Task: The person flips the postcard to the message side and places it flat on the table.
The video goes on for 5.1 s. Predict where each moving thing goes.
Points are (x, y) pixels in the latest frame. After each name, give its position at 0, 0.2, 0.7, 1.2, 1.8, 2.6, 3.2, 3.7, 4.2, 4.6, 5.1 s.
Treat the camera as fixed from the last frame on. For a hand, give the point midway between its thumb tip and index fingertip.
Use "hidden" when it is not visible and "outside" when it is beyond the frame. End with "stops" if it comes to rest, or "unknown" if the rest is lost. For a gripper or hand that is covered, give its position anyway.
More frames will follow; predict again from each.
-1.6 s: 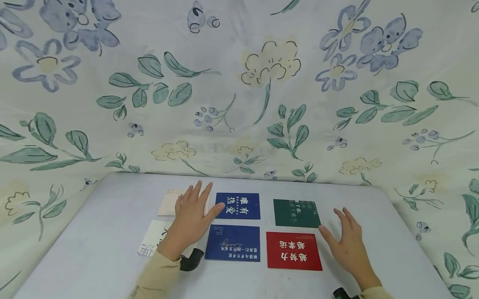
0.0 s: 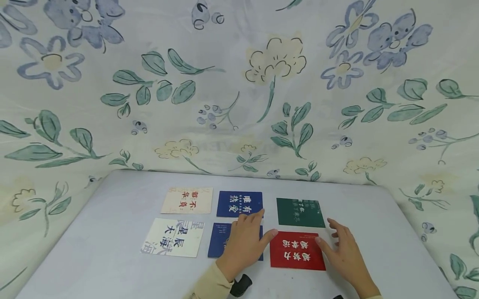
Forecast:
red postcard with white back: (297, 250) (297, 250) (297, 250) (297, 250) (296, 250) (298, 250) (299, 247) (300, 241) (301, 239) (303, 237) (305, 237)
left hand: (257, 219) (260, 222) (263, 228) (264, 233) (265, 238) (266, 240) (265, 237) (264, 231) (265, 228) stops
right hand: (308, 229) (307, 231) (305, 236) (303, 239) (303, 241) (306, 238) (309, 235) (312, 233) (315, 233) (315, 231) (317, 230)

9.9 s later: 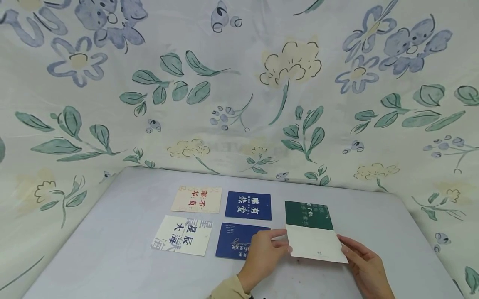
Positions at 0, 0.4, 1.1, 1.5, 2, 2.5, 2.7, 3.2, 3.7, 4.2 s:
red postcard with white back: (314, 243) (314, 249) (311, 253) stops
left hand: (277, 237) (275, 243) (272, 246) (272, 250) (273, 252) (274, 253) (274, 252) (275, 250) (272, 236) (270, 220)
right hand: (326, 237) (324, 241) (321, 247) (321, 249) (320, 250) (319, 249) (319, 247) (322, 245) (322, 234) (321, 217)

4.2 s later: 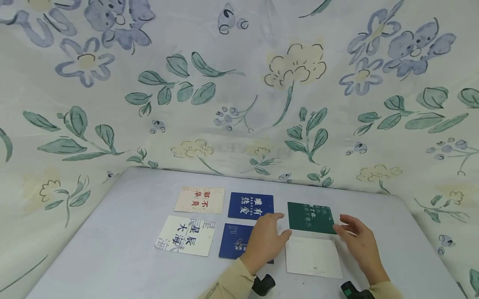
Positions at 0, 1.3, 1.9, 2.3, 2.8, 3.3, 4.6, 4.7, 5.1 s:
green postcard with white back: (311, 218) (311, 218) (311, 217) (312, 218) (313, 218) (313, 217) (312, 208) stops
left hand: (274, 221) (280, 209) (284, 212) (287, 215) (286, 213) (283, 214) (281, 206) stops

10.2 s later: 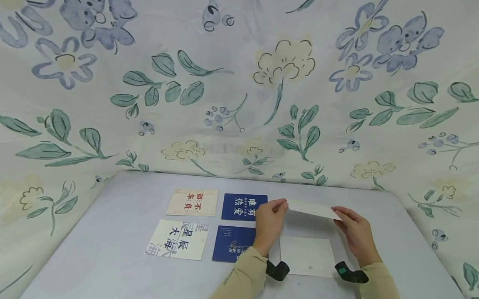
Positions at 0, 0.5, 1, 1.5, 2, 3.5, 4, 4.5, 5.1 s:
green postcard with white back: (312, 209) (312, 211) (311, 212) (308, 213) (306, 215) (303, 218) stops
left hand: (274, 199) (274, 201) (273, 202) (272, 204) (270, 206) (269, 211) (268, 213) stops
right hand: (321, 207) (320, 207) (318, 209) (317, 210) (316, 211) (313, 214) stops

